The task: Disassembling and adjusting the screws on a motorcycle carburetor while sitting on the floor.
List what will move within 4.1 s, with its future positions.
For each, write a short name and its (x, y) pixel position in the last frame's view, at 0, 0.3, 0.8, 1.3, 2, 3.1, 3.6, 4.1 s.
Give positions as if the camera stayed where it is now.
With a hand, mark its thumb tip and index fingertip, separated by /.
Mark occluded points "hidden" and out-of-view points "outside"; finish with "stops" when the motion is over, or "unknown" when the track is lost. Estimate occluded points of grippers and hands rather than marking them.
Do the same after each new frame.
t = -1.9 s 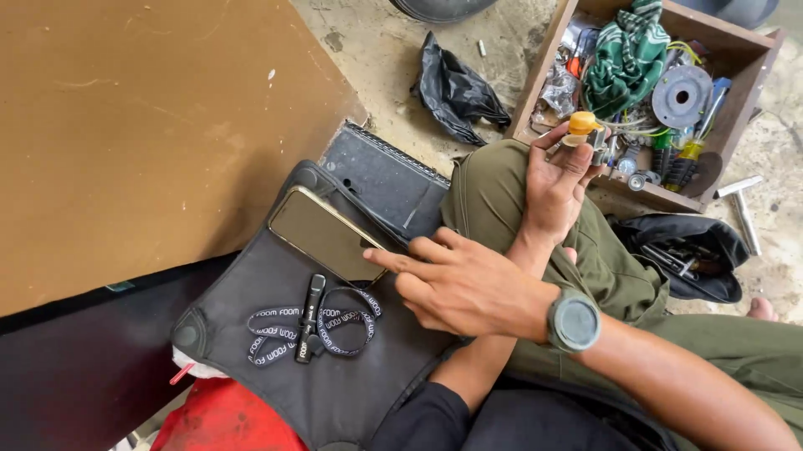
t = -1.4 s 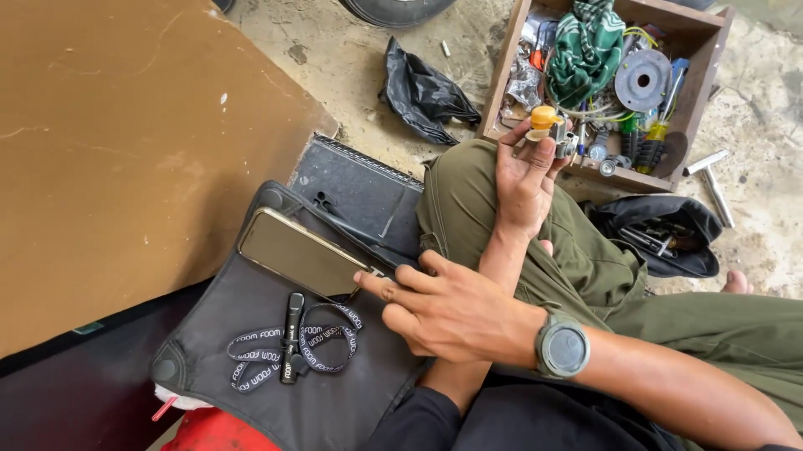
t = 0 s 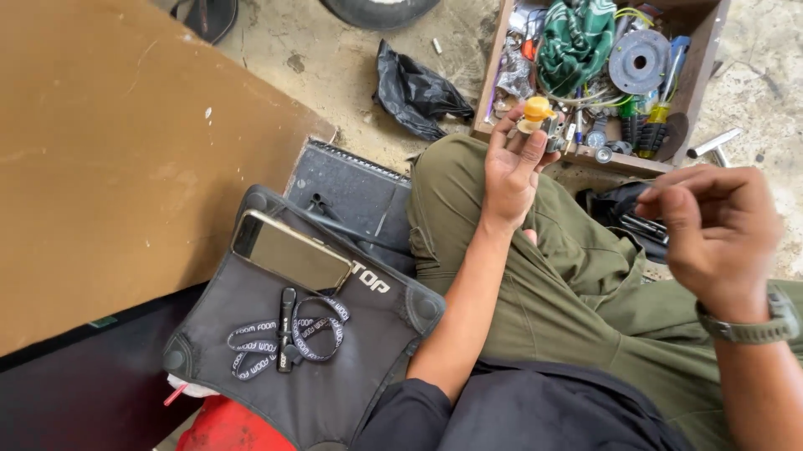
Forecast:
carburetor top with yellow float: (541, 119) (559, 139) (594, 179) (596, 178) (599, 184) (672, 236) (660, 211) (620, 182)
small thin metal pin tool: hidden (682, 186) (681, 202) (692, 199) (684, 201) hidden (667, 205) (641, 191)
left hand: (538, 143)/(524, 107) (560, 163)/(564, 132) (589, 198)/(584, 161) (600, 198)/(588, 164) (617, 207)/(591, 157) (673, 227)/(670, 219) (663, 211)/(666, 181) (637, 200)/(627, 154)
right hand: (665, 190)/(693, 185) (692, 209)/(719, 206) (673, 205)/(696, 211) (694, 199)/(700, 212) (688, 203)/(698, 209) (674, 223)/(670, 224) (683, 211)/(673, 214) (645, 197)/(646, 193)

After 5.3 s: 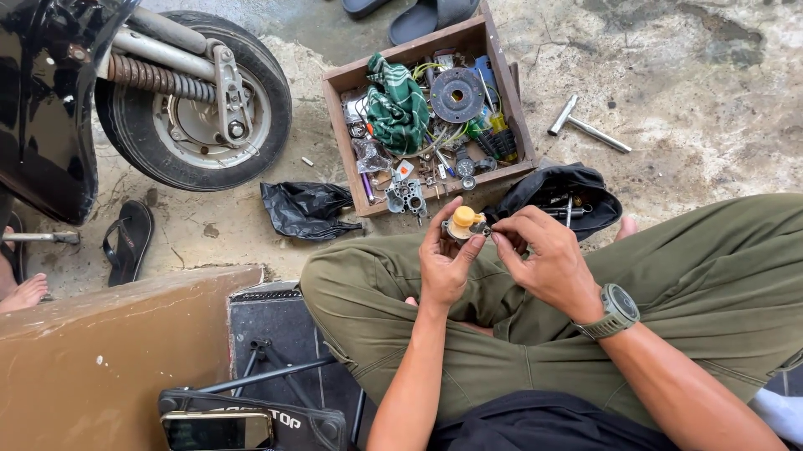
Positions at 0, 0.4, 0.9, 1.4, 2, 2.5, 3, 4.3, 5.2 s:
left hand: (482, 240)/(455, 200) (484, 240)/(460, 201) (481, 238)/(454, 197) (488, 242)/(465, 209) stops
right hand: (496, 231)/(493, 233) (496, 232)/(497, 235) (496, 229)/(493, 232) (504, 231)/(505, 235) (504, 234)/(508, 236) (508, 235)/(507, 233) (503, 234)/(510, 243) (504, 236)/(502, 238) (502, 239)/(500, 239)

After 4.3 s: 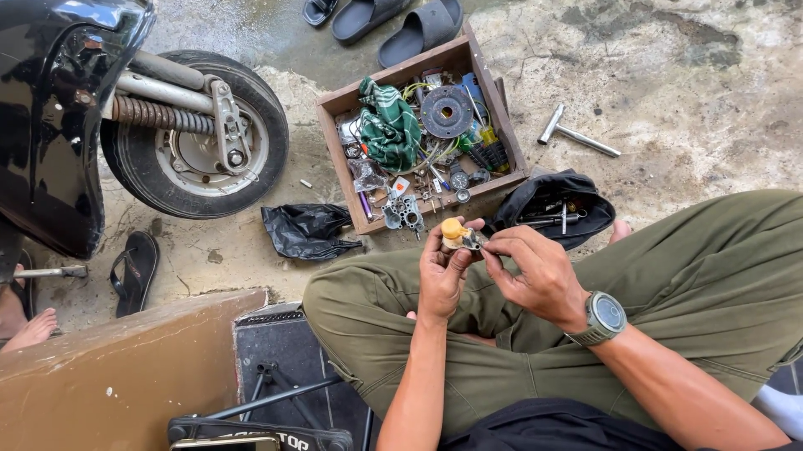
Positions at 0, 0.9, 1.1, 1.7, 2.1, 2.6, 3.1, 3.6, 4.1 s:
carburetor top with yellow float: (457, 234) (454, 237) (454, 238) (458, 243) (458, 242) (455, 243) (454, 242) (455, 242) (464, 249)
left hand: (464, 249)/(458, 218) (461, 251)/(456, 220) (464, 250)/(455, 222) (471, 252)/(450, 231) (471, 252)/(450, 229) (469, 251)/(447, 230) (470, 252)/(447, 231) (473, 251)/(447, 233) (469, 248)/(453, 236)
right hand: (488, 246)/(486, 248) (485, 249)/(484, 248) (483, 249)/(485, 249) (486, 242)/(487, 250) (485, 243)/(486, 248) (485, 240)/(483, 245) (488, 239)/(487, 239) (484, 240)/(484, 240) (482, 236)/(477, 233)

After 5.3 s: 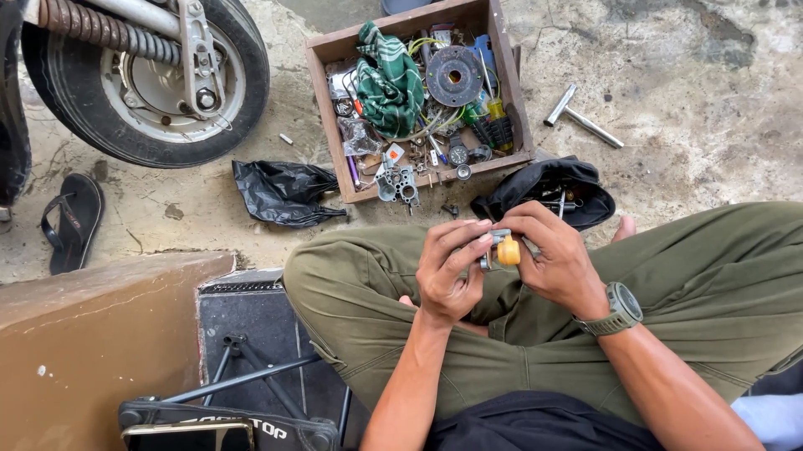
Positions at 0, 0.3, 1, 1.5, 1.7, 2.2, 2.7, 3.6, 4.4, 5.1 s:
carburetor top with yellow float: (502, 249) (503, 248) (481, 240) (474, 237) (474, 238) (473, 237) (472, 237) (469, 234) (468, 232) (463, 232)
left hand: (488, 241)/(495, 238) (487, 240)/(496, 237) (490, 242)/(470, 224) (491, 238)/(465, 220) (489, 238)/(463, 221) (490, 239)/(465, 220) (492, 242)/(465, 222) (492, 242)/(461, 220) (493, 243)/(463, 217) (489, 242)/(461, 209)
right hand: (511, 228)/(496, 228) (504, 233)/(500, 232) (498, 237)/(501, 234) (501, 234)/(501, 234) stops

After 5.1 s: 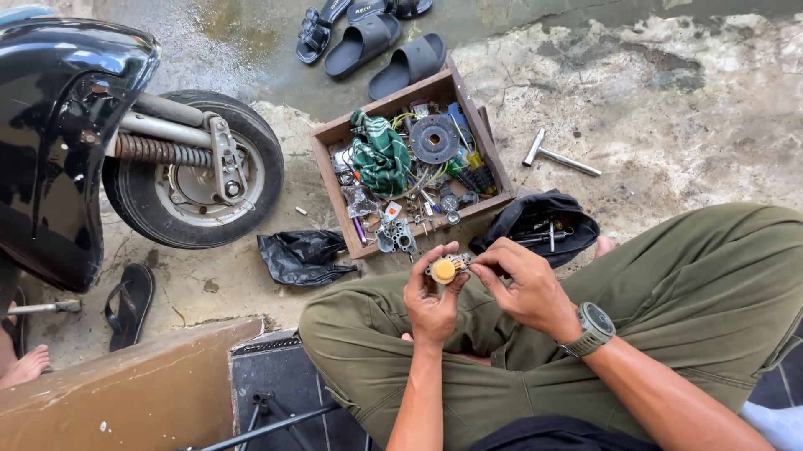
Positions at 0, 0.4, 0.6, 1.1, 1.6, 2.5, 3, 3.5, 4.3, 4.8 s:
left hand: (471, 275)/(443, 249) (464, 272)/(434, 241) (465, 273)/(434, 240) (467, 272)/(439, 239) (465, 267)/(438, 234) (467, 274)/(450, 246) (467, 273)/(450, 245) (462, 271)/(440, 248) (466, 272)/(442, 260) (457, 276)/(439, 266)

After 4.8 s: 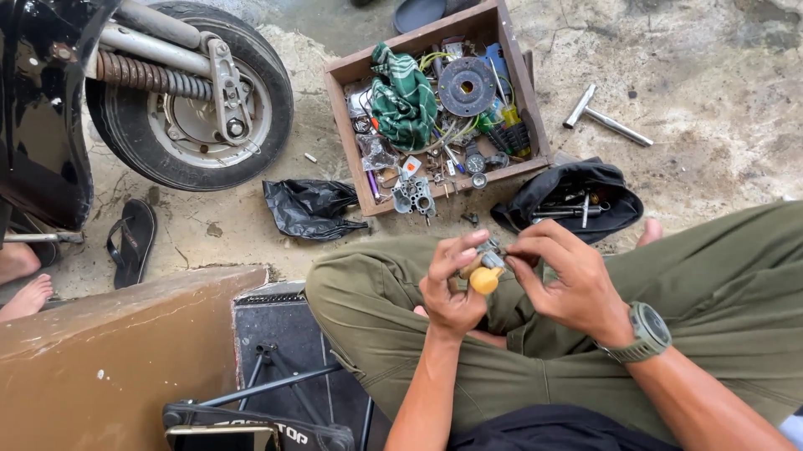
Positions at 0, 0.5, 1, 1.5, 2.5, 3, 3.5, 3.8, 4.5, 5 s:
carburetor top with yellow float: (486, 269) (472, 262) (476, 252) (480, 255) (474, 248) (475, 250) (479, 250) (478, 249) (479, 241) (485, 247)
left hand: (498, 268)/(477, 254) (484, 268)/(468, 246) (503, 258)/(470, 238) (499, 253)/(472, 242) (503, 251)/(477, 229) (503, 252)/(478, 233) (508, 254)/(483, 232) (508, 254)/(483, 233) (508, 249)/(480, 224) (503, 245)/(484, 234)
right hand: (511, 253)/(508, 251) (507, 253)/(504, 252) (510, 248)/(507, 249) (516, 244)/(514, 246) (513, 244)/(513, 246) (516, 244)/(527, 263) (515, 246)/(515, 248) (515, 245)/(517, 249) (515, 243)/(506, 240) (515, 239)/(511, 237)

